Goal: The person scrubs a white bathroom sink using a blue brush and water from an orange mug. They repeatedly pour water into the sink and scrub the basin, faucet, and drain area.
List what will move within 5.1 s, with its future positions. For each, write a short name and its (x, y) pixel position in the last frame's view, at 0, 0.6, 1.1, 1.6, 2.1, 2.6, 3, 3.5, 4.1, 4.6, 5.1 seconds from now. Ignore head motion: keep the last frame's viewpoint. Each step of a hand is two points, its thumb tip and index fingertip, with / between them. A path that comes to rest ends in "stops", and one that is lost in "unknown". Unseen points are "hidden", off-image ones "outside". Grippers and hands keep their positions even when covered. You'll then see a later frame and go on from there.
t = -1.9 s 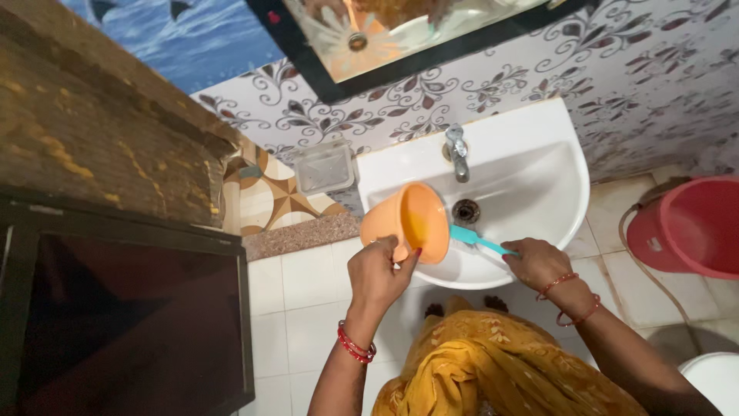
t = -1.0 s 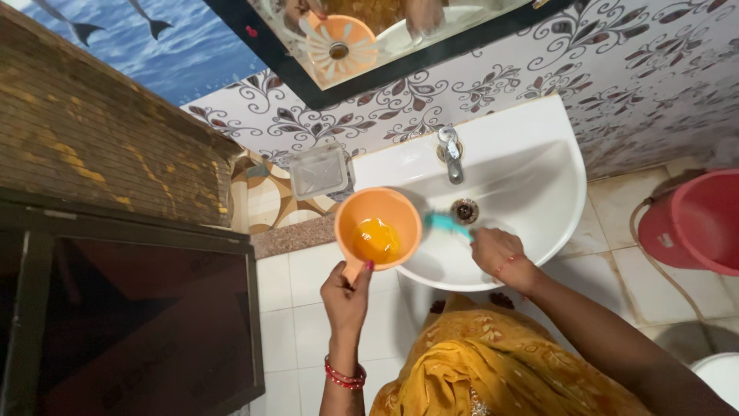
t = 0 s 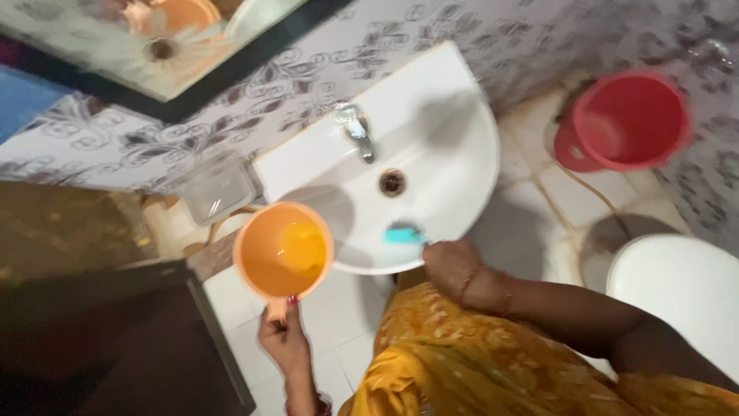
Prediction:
orange plastic mug: (284, 251) (266, 248) (260, 241) (267, 249) (264, 246) (263, 249) (262, 248) (268, 244) (270, 241) (274, 244) (279, 241)
blue scrub brush: (409, 236) (415, 215) (431, 209) (439, 200) (439, 200) (438, 199) (450, 162) (449, 209) (449, 146) (450, 194) (448, 209)
left hand: (289, 300)/(288, 297) (269, 290)/(269, 286) (262, 284)/(267, 284) (269, 292)/(274, 295) (266, 290)/(269, 291) (262, 293)/(266, 287) (261, 292)/(264, 288) (266, 285)/(268, 296) (270, 286)/(272, 292) (273, 291)/(269, 289) (279, 286)/(277, 286)
right hand: (435, 262)/(435, 261) (423, 252)/(420, 248) (427, 253)/(424, 250) (435, 247)/(433, 243) (436, 247)/(435, 252) (437, 244)/(435, 249) (467, 193)/(466, 196) (482, 195)/(479, 194) (476, 181)/(476, 184) (487, 203)/(486, 204) (492, 203)/(489, 201)

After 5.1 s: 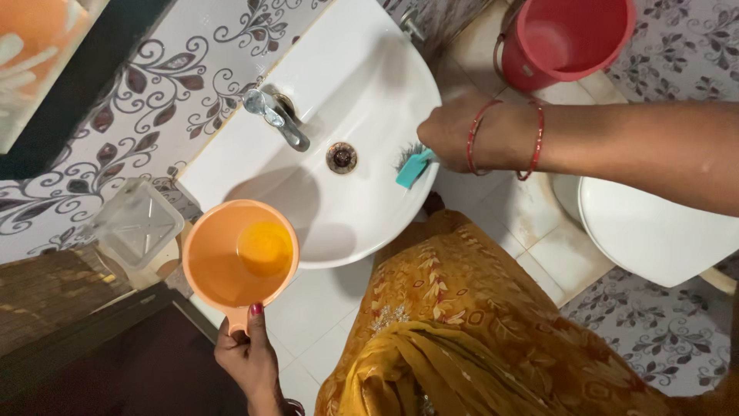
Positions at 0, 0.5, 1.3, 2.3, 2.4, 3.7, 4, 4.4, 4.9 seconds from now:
orange plastic mug: (240, 255) (243, 256) (246, 266) (245, 271) (246, 270) (246, 274) (249, 272) (245, 268) (246, 262)
blue scrub brush: (415, 165) (411, 109) (416, 142) (341, 240) (370, 211) (320, 236) (326, 210) (244, 173) (253, 167)
left hand: (256, 304)/(255, 303) (258, 307)/(257, 302) (266, 312)/(271, 310) (266, 317)/(271, 316) (267, 316)/(270, 315) (269, 318)/(277, 317) (274, 319)/(278, 315) (269, 313)/(276, 310) (273, 307)/(278, 304)
right hand: (461, 144)/(458, 143) (462, 129)/(459, 125) (445, 173)/(442, 150) (400, 244)/(393, 237) (405, 231)/(399, 225) (363, 243)/(374, 243) (357, 224)/(367, 220) (323, 205)/(304, 184) (308, 197)/(296, 173)

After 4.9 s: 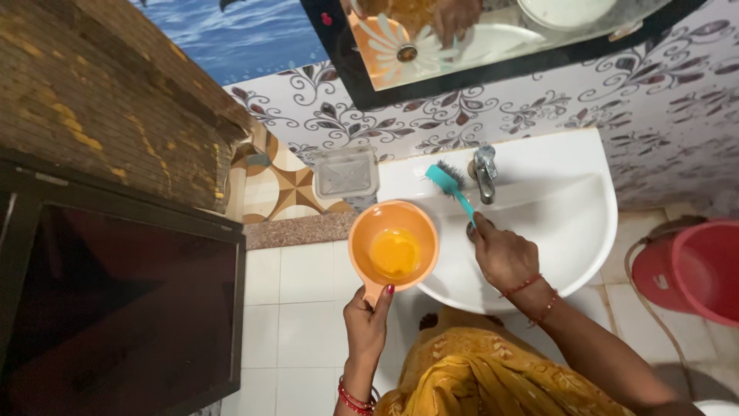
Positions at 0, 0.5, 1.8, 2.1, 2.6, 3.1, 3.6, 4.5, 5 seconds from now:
blue scrub brush: (455, 191) (458, 180) (458, 188) (467, 202) (467, 200) (477, 217) (568, 187) (596, 162) (584, 165)
right hand: (478, 235)/(476, 215) (473, 231)/(476, 207) (478, 242)/(474, 218) (486, 260)/(484, 231) (484, 258)/(483, 231) (507, 276)/(505, 250) (582, 229)/(590, 212) (611, 206)/(612, 197) (608, 212)/(602, 200)

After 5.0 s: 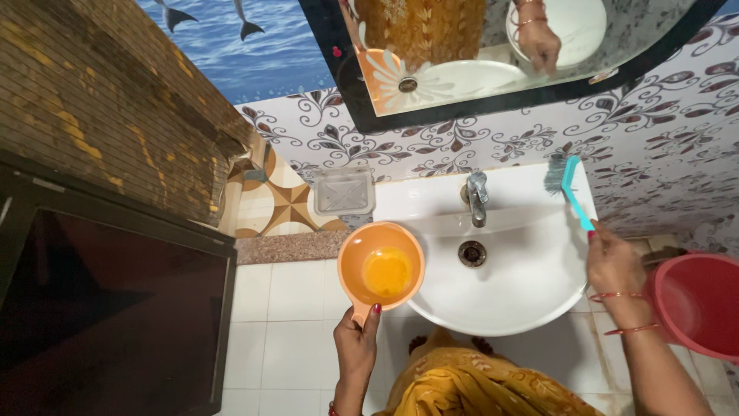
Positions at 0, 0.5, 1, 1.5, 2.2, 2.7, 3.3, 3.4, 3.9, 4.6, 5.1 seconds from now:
blue scrub brush: (569, 191) (583, 204) (577, 215) (574, 219) (566, 212) (557, 190) (534, 197) (505, 203) (508, 202) (544, 196) (533, 202)
right hand: (590, 237)/(585, 225) (600, 255)/(599, 245) (595, 270)/(598, 250) (587, 276)/(594, 255) (573, 263)/(580, 245) (581, 234)/(579, 223) (555, 238)/(553, 227) (531, 246)/(530, 235) (537, 244)/(535, 233) (569, 236)/(568, 226) (564, 241)/(560, 229)

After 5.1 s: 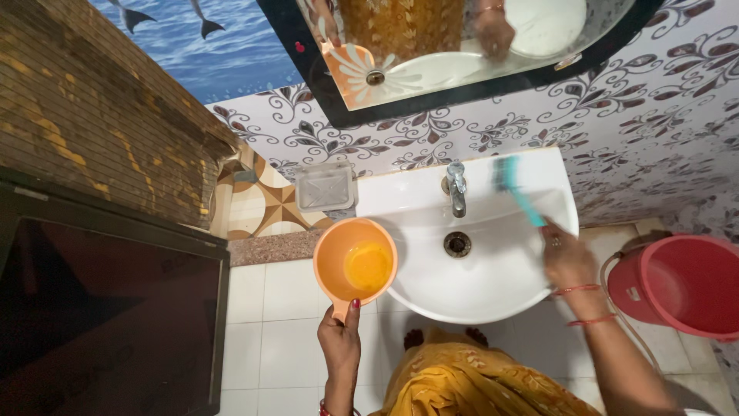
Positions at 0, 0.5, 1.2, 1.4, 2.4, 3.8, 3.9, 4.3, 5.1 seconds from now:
blue scrub brush: (514, 191) (507, 192) (552, 181) (493, 197) (493, 210) (553, 193) (540, 190) (548, 187) (487, 194)
right hand: (545, 228)/(542, 216) (537, 230)/(534, 220) (570, 224)/(569, 211) (528, 237)/(525, 224) (519, 263)/(519, 244) (568, 240)/(571, 223) (551, 236)/(554, 221) (566, 232)/(566, 219) (518, 239)/(513, 224)

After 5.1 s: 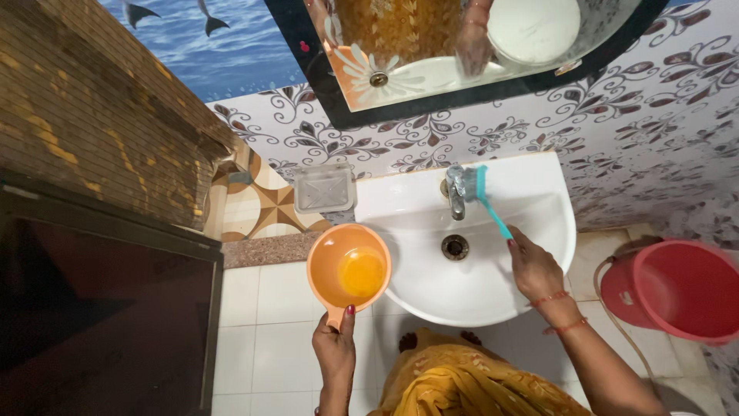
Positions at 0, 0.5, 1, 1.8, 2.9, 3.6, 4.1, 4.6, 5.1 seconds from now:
orange plastic mug: (349, 268) (349, 269) (351, 269) (347, 272) (354, 248) (342, 256) stops
blue scrub brush: (484, 199) (498, 193) (506, 190) (536, 200) (538, 202) (490, 200) (493, 199) (490, 200) (487, 195)
left hand: (350, 308)/(351, 313) (351, 308)/(351, 313) (352, 309)/(354, 315) (348, 314)/(349, 313) (354, 290)/(350, 294) (346, 295)/(345, 292) stops
right hand: (514, 244)/(510, 228) (525, 235)/(525, 221) (528, 232)/(527, 218) (562, 248)/(560, 233) (557, 241)/(562, 229) (518, 240)/(524, 228) (516, 240)/(524, 228) (517, 237)/(525, 230) (513, 231)/(519, 221)

